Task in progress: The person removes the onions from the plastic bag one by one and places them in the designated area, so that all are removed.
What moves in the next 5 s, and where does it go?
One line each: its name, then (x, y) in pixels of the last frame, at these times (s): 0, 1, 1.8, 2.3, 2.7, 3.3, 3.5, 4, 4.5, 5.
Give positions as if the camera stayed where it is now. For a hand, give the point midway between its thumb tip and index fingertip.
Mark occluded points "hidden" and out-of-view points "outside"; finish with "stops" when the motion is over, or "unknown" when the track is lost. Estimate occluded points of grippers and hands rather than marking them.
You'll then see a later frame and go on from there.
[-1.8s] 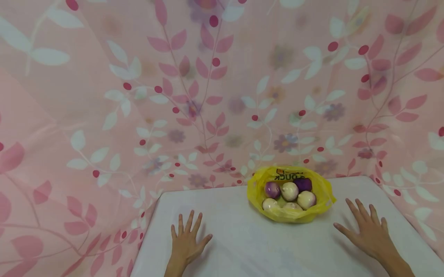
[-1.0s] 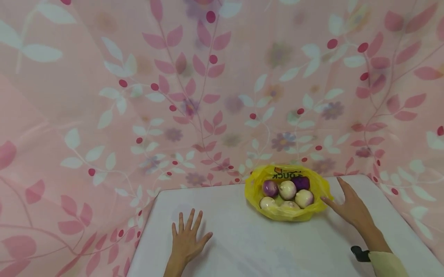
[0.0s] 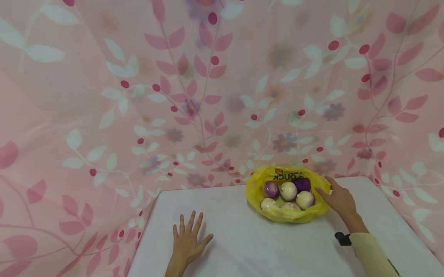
left hand: (205, 226) (211, 223) (243, 209) (258, 205) (263, 201) (269, 202) (270, 204) (272, 204) (269, 200) (264, 197)

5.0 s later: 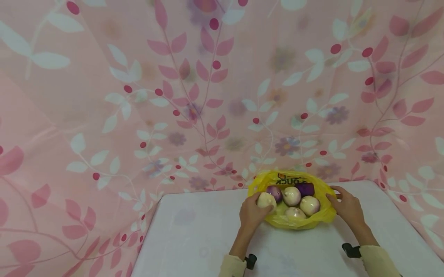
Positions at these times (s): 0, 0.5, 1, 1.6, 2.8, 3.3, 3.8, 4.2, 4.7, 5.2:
white peeled onion: (266, 202) (251, 201) (235, 202) (228, 205) (224, 206) stops
left hand: (266, 201) (250, 198) (235, 201) (226, 203) (222, 204) (225, 199) (235, 198) (243, 200) (252, 201) (261, 202)

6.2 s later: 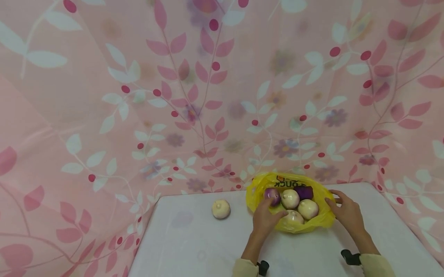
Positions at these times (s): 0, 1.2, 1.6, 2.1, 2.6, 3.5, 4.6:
pale purple-tinged onion: (293, 219) (293, 219) (293, 218) (295, 220) (294, 218) (286, 211) (260, 204)
left hand: (279, 206) (292, 213) (293, 215) (297, 219) (296, 215) (287, 209) (261, 202)

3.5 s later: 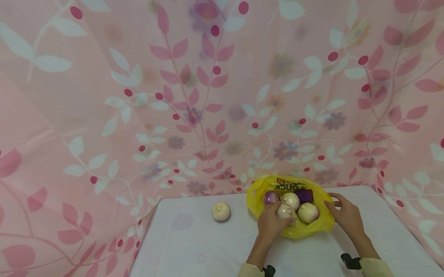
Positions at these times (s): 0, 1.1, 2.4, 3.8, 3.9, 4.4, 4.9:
pale purple-tinged onion: (286, 213) (261, 207) (228, 203) (201, 209) (200, 210) (200, 213) (201, 215)
left hand: (287, 212) (261, 204) (227, 200) (198, 207) (197, 208) (196, 212) (197, 213)

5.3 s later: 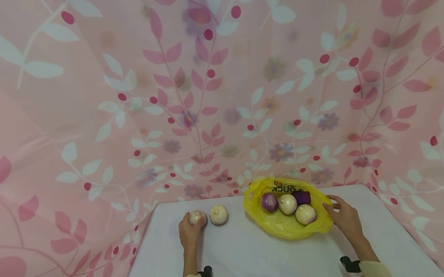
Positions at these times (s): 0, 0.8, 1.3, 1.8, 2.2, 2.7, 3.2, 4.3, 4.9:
left hand: (193, 217) (206, 208) (220, 205) (233, 204) (242, 204) (252, 203) (258, 204) (271, 201) (272, 201)

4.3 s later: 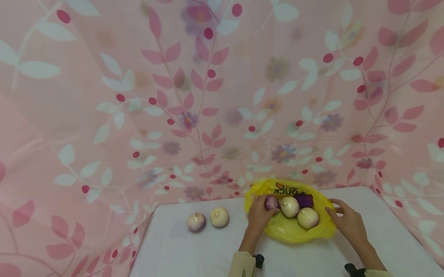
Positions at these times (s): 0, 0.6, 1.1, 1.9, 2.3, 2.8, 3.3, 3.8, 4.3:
purple onion: (271, 204) (271, 204) (272, 203) (273, 206) (273, 206) (273, 204) (268, 203) (262, 204) (245, 203)
left hand: (273, 203) (273, 203) (274, 205) (275, 208) (275, 207) (275, 205) (269, 204) (263, 204) (245, 203)

